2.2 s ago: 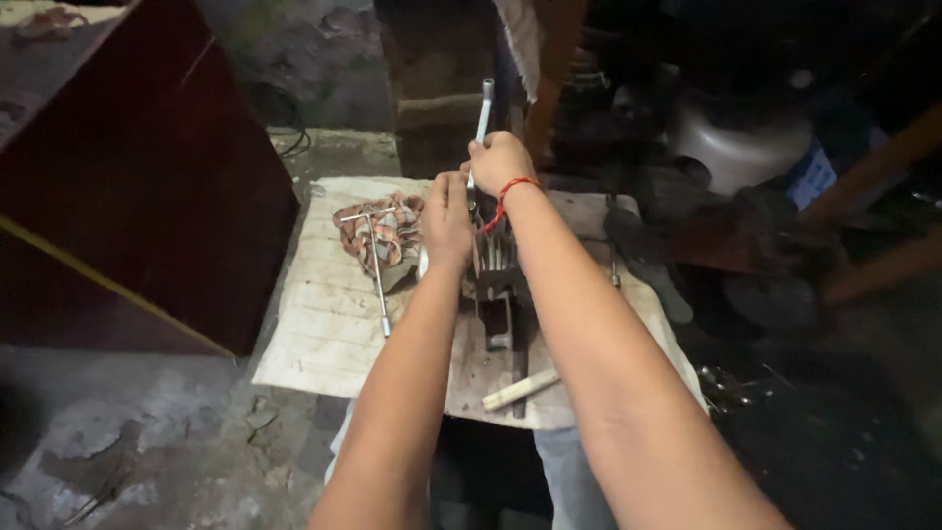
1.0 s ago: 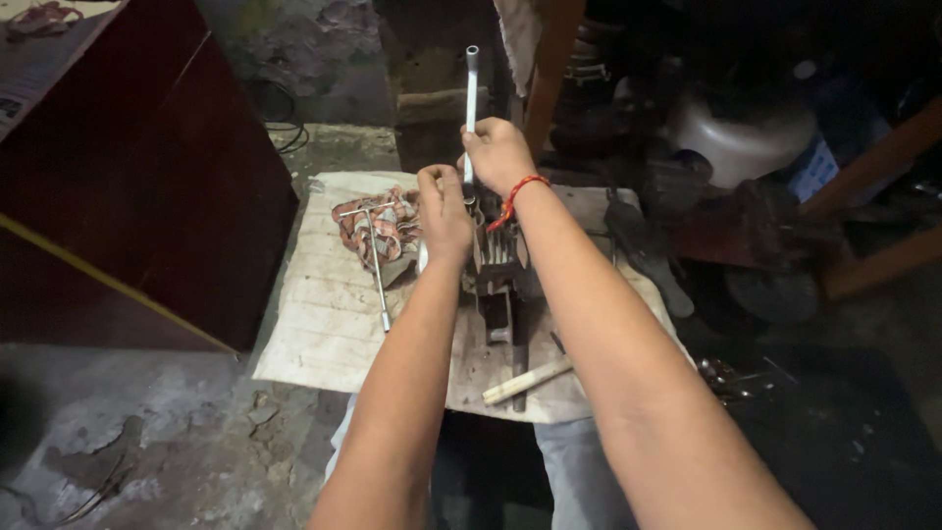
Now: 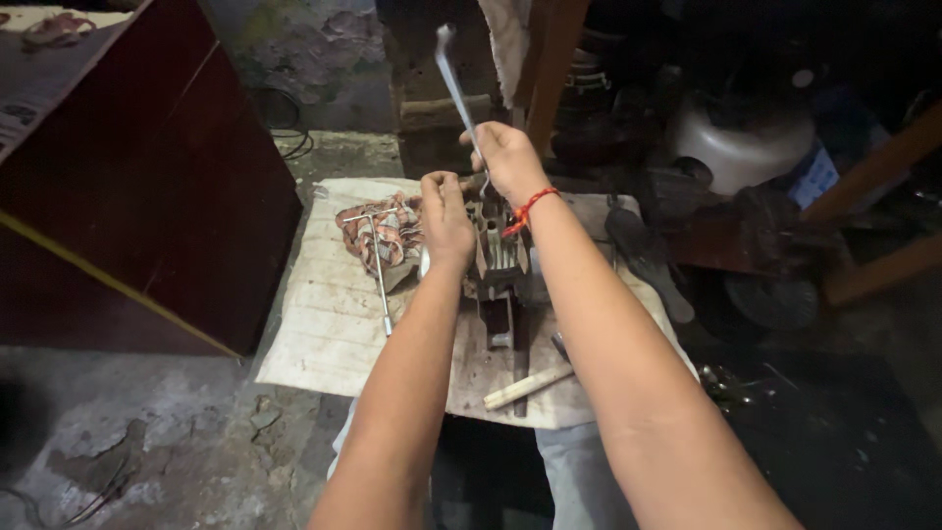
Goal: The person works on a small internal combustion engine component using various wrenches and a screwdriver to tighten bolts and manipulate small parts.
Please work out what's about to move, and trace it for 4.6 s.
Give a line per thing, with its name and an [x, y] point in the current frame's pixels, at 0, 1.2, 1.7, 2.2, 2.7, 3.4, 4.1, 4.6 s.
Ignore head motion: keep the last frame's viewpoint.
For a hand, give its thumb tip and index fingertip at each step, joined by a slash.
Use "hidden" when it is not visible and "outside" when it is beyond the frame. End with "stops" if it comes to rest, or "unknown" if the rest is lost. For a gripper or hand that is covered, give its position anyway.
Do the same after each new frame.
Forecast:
long silver offset ring spanner: [465, 115] [398, 199] [397, 213] [387, 212] [391, 217] [401, 223] [391, 196] [495, 127]
left hand: [450, 179]/[453, 180] [402, 178]/[371, 196] [399, 195]/[372, 209] [395, 188]/[369, 202] [396, 196]/[374, 210] [404, 203]/[382, 216] [395, 180]/[392, 188] [497, 151]/[486, 144]
right hand: [477, 127]/[463, 142] [468, 230]/[486, 163] [468, 231]/[488, 166] [467, 231]/[492, 169] [469, 171]/[499, 167] [462, 176]/[499, 170] [465, 231]/[490, 178] [463, 222]/[490, 196]

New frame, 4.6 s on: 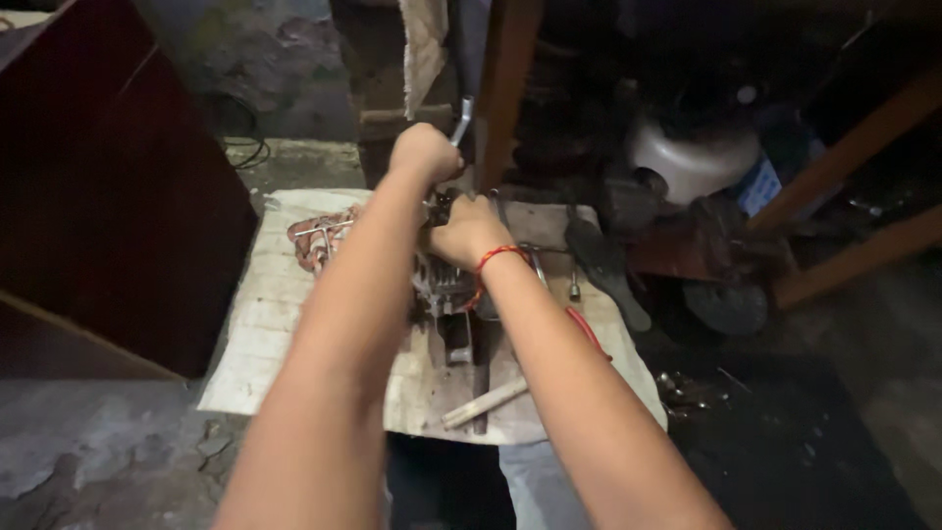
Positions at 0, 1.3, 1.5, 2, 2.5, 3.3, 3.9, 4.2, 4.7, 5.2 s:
long silver offset ring spanner: [453, 144] [505, 196] [496, 209] [434, 257] [337, 233] [443, 166] [498, 205] [477, 253] [429, 265] [425, 237]
left hand: [456, 168]/[445, 160] [437, 189]/[455, 197] [422, 172]/[447, 207] [411, 180]/[433, 184] [381, 225]/[401, 207] [414, 208]/[423, 208] [406, 204]/[420, 206] [404, 209]/[419, 207] [403, 208]/[418, 207] [409, 193]/[418, 193]
right hand: [420, 241]/[449, 214] [440, 227]/[511, 178] [531, 192]/[540, 188] [467, 307]/[431, 293] [329, 246]/[324, 223] [442, 150]/[437, 159] [485, 204]/[496, 199] [481, 271]/[473, 244] [419, 334]/[414, 304] [396, 281]/[399, 277]

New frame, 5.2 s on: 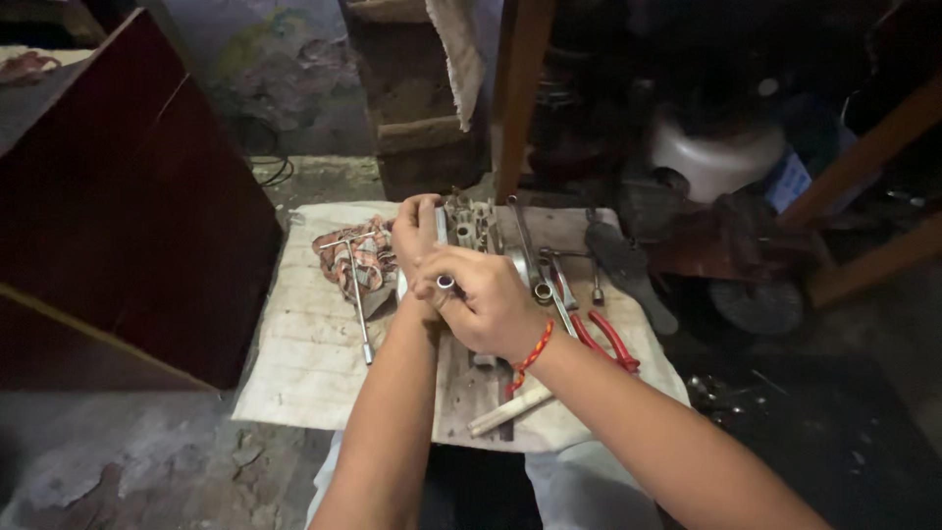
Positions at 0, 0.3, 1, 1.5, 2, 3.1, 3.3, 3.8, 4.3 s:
long silver offset ring spanner: [443, 244] [398, 262] [372, 278] [366, 267] [385, 285] [400, 284] [402, 288] [383, 274] [358, 236]
left hand: [426, 201]/[434, 200] [423, 208]/[438, 208] [435, 228]/[429, 215] [423, 224]/[424, 211] [433, 233]/[437, 214] [411, 252]/[421, 235] [419, 256]/[432, 239] [402, 242]/[417, 232] [387, 216]/[392, 230]
right hand: [416, 288]/[419, 285] [328, 312]/[347, 307] [406, 269]/[389, 262] [415, 241]/[405, 235] [447, 235]/[416, 228] [460, 209]/[455, 197] stops

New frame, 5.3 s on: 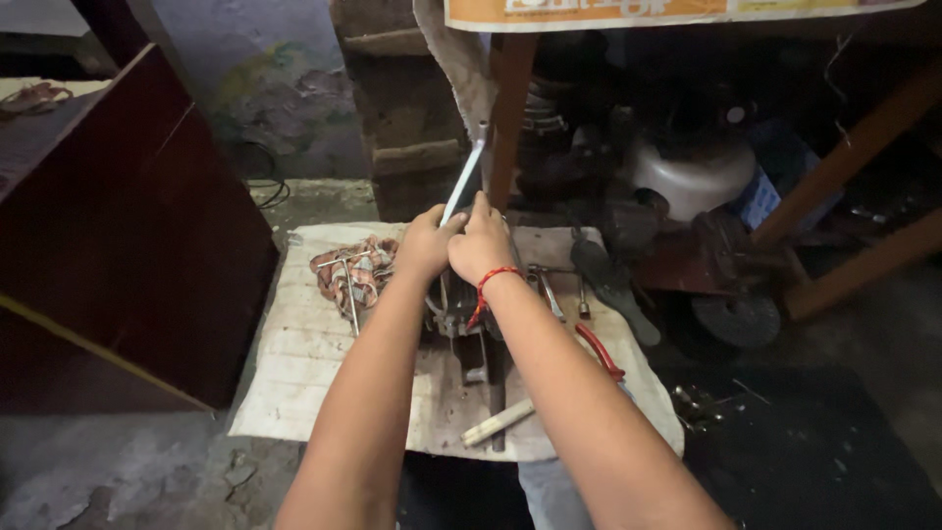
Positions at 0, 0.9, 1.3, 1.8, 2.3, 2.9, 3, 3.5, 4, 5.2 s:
long silver offset ring spanner: [461, 184] [496, 237] [488, 258] [493, 230] [474, 209] [486, 223] [486, 223] [494, 297] [477, 218] [466, 163]
left hand: [463, 215]/[457, 213] [435, 214]/[457, 221] [427, 213]/[453, 220] [409, 213]/[453, 221] [412, 215]/[451, 223] [415, 219]/[452, 224] [414, 219]/[453, 224] [418, 214]/[454, 220] [431, 217]/[451, 220] [457, 236]/[450, 224]
right hand: [463, 229]/[483, 189] [507, 243]/[494, 236] [486, 265]/[495, 267] [495, 232]/[509, 238] [470, 207]/[497, 186] [480, 224]/[512, 231] [482, 227]/[513, 234] [500, 327]/[516, 314] [496, 217]/[504, 203] [456, 186]/[456, 164]

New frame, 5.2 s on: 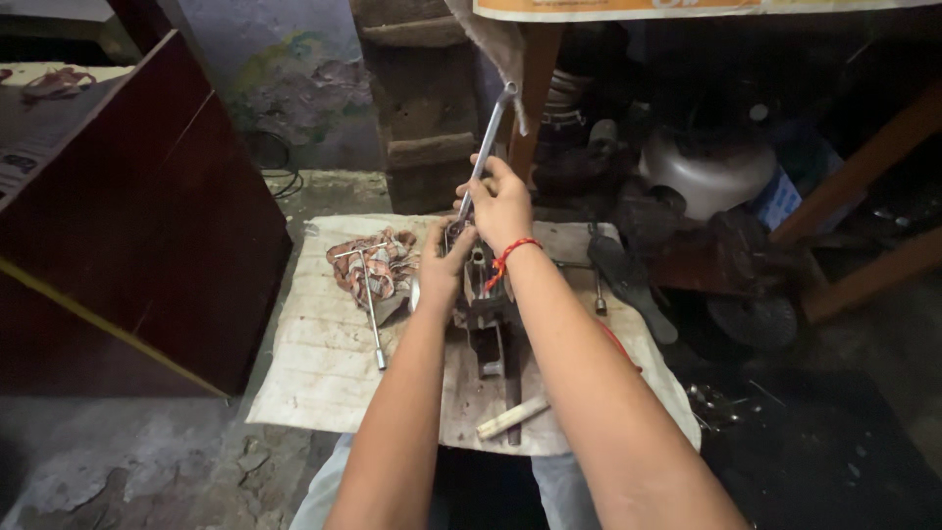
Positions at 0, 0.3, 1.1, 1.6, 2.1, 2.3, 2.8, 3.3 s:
long silver offset ring spanner: [483, 159] [473, 160] [384, 196] [395, 253] [403, 251] [393, 243] [381, 250] [476, 167]
left hand: [473, 232]/[465, 220] [436, 232]/[457, 224] [435, 224]/[421, 213] [426, 248]/[416, 261] [431, 243]/[421, 243] [422, 249]/[390, 254] [391, 231]/[394, 244] [474, 180]/[478, 196]
right hand: [472, 182]/[473, 160] [468, 185]/[467, 156] [434, 219]/[425, 207] [460, 206]/[457, 196] [467, 211]/[471, 212] [455, 217]/[455, 215] [449, 221]/[437, 223] [474, 184]/[497, 154]

